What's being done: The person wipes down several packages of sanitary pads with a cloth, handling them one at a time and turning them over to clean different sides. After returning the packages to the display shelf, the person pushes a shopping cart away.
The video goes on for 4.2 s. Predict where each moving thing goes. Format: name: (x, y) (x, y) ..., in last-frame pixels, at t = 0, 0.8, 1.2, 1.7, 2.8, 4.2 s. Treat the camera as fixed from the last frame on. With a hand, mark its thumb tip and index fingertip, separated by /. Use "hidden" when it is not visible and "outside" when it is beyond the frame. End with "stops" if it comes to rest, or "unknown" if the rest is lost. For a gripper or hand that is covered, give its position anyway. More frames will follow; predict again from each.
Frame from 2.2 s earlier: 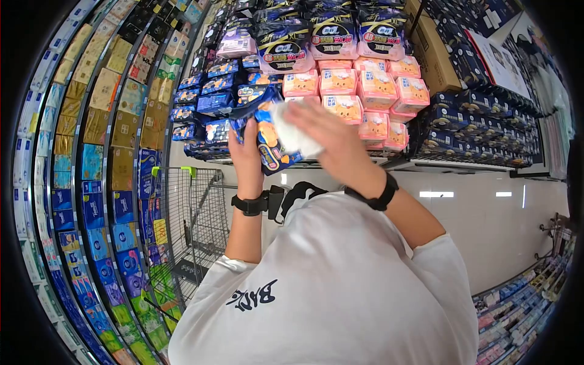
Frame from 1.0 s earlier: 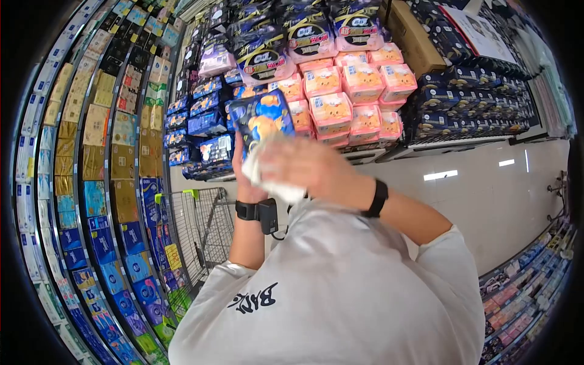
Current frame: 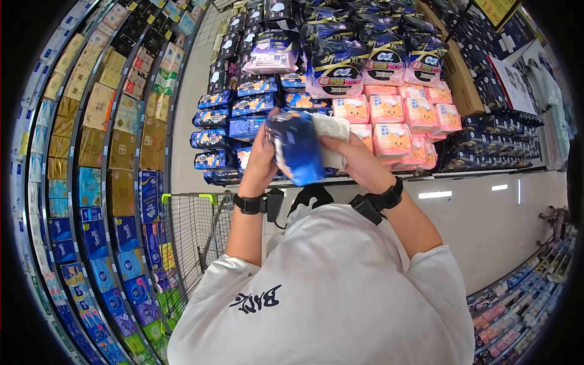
white cloth: (332, 139) (274, 106) (247, 88) (259, 94) (228, 138) (259, 169)
blue sanitary pad package: (297, 146) (246, 113) (233, 114) (232, 113) (204, 113) (246, 151)
left hand: (272, 139)/(279, 117) (232, 114)/(234, 103) (230, 127)/(210, 106) (221, 119)/(211, 110) (195, 120)/(196, 110) (242, 173)/(238, 150)
right hand: (326, 137)/(317, 127) (278, 126)/(264, 98) (260, 104)/(245, 78) (273, 105)/(256, 79) (244, 141)/(220, 125) (277, 170)/(252, 161)

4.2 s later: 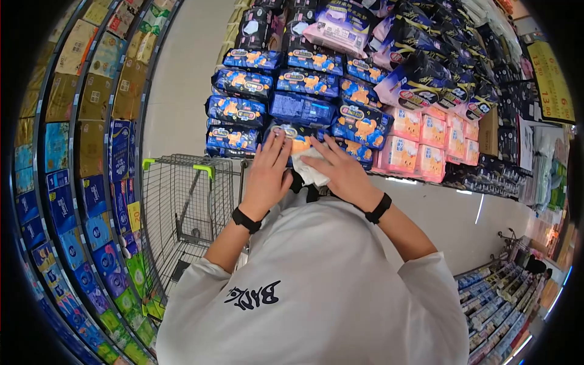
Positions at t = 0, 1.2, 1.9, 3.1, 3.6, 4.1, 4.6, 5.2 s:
white cloth: (310, 169) (306, 162) (288, 221) (241, 177) (254, 184) (217, 207) (152, 207) (185, 185)
blue sanitary pad package: (232, 140) (232, 140) (232, 140) (205, 162) (201, 178) (186, 201) (183, 208) (171, 164)
left hand: (286, 169)/(291, 142) (287, 172)/(292, 142) (220, 196)/(210, 173) (192, 163)/(196, 150) (175, 183)/(177, 163) (170, 194)/(189, 173) (157, 195)/(177, 175) (153, 162)/(167, 148)
right hand: (330, 174)/(305, 159) (323, 169)/(300, 158) (307, 224)/(290, 214) (245, 186)/(247, 166) (249, 191)/(254, 167) (232, 221)/(202, 200) (179, 214)/(140, 208) (202, 199)/(175, 173)

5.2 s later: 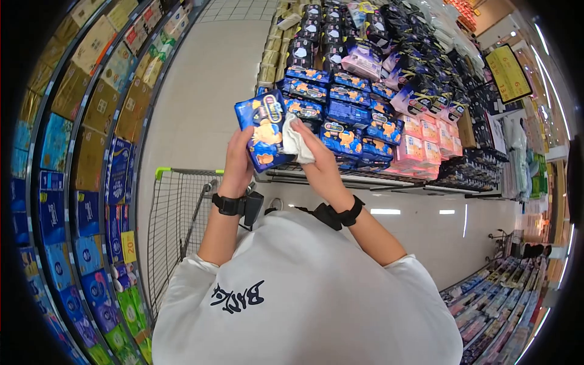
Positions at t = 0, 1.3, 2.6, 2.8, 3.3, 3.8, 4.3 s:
white cloth: (296, 140) (269, 168) (346, 162) (363, 159) (339, 159) (295, 154) (329, 144)
blue sanitary pad package: (266, 130) (256, 127) (319, 148) (332, 147) (315, 131) (284, 118) (303, 127)
left hand: (246, 126)/(256, 120) (231, 118)/(265, 113) (339, 171)/(339, 150) (333, 153)/(328, 136) (299, 125)/(321, 132) (273, 120)/(288, 119) (285, 116)/(297, 113)
right hand: (305, 156)/(295, 125) (288, 180)/(262, 168) (349, 177)/(345, 153) (359, 174)/(360, 148) (336, 162)/(343, 138) (313, 167)/(291, 140) (336, 164)/(326, 134)

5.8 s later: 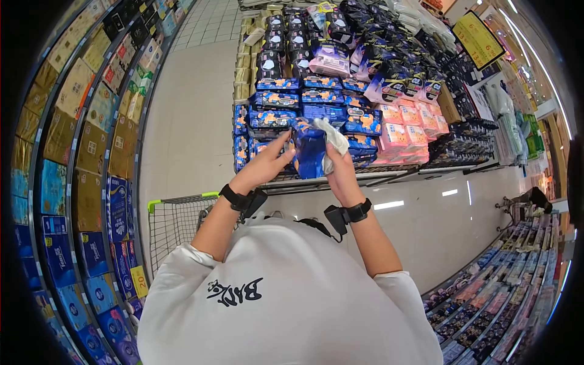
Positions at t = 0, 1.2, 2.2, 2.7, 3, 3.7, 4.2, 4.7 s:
white cloth: (332, 139) (313, 124) (299, 157) (289, 165) (285, 176) (287, 180) (297, 184) (303, 242)
blue sanitary pad package: (309, 149) (282, 143) (254, 150) (272, 153) (274, 149) (272, 152) (278, 152) (279, 155)
left hand: (293, 149)/(290, 131) (262, 139)/(270, 137) (243, 156)/(242, 135) (262, 151)/(250, 141) (267, 148)/(253, 137) (274, 166)/(274, 149) (273, 168)/(269, 150) (263, 266)/(252, 260)
right hand: (327, 143)/(324, 131) (313, 136)/(313, 112) (303, 167)/(294, 146) (293, 171)/(290, 156) (292, 183)/(286, 172) (294, 183)/(293, 180) (310, 188)/(297, 180) (312, 240)/(300, 239)

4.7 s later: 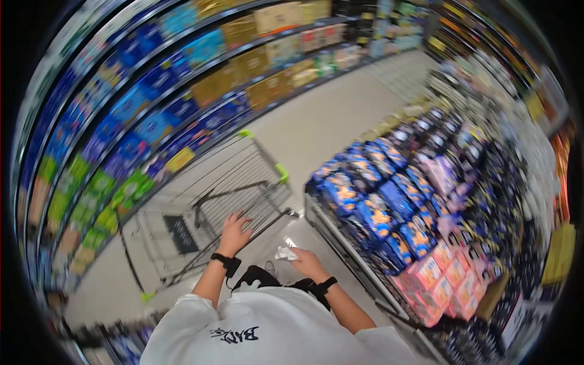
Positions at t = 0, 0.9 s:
white cloth: (287, 254) (167, 266)
wire shopping cart with green corners: (208, 217) (167, 218)
left hand: (248, 232)/(249, 220) (140, 269)/(132, 264)
right hand: (292, 260)/(287, 250) (169, 268)/(168, 261)

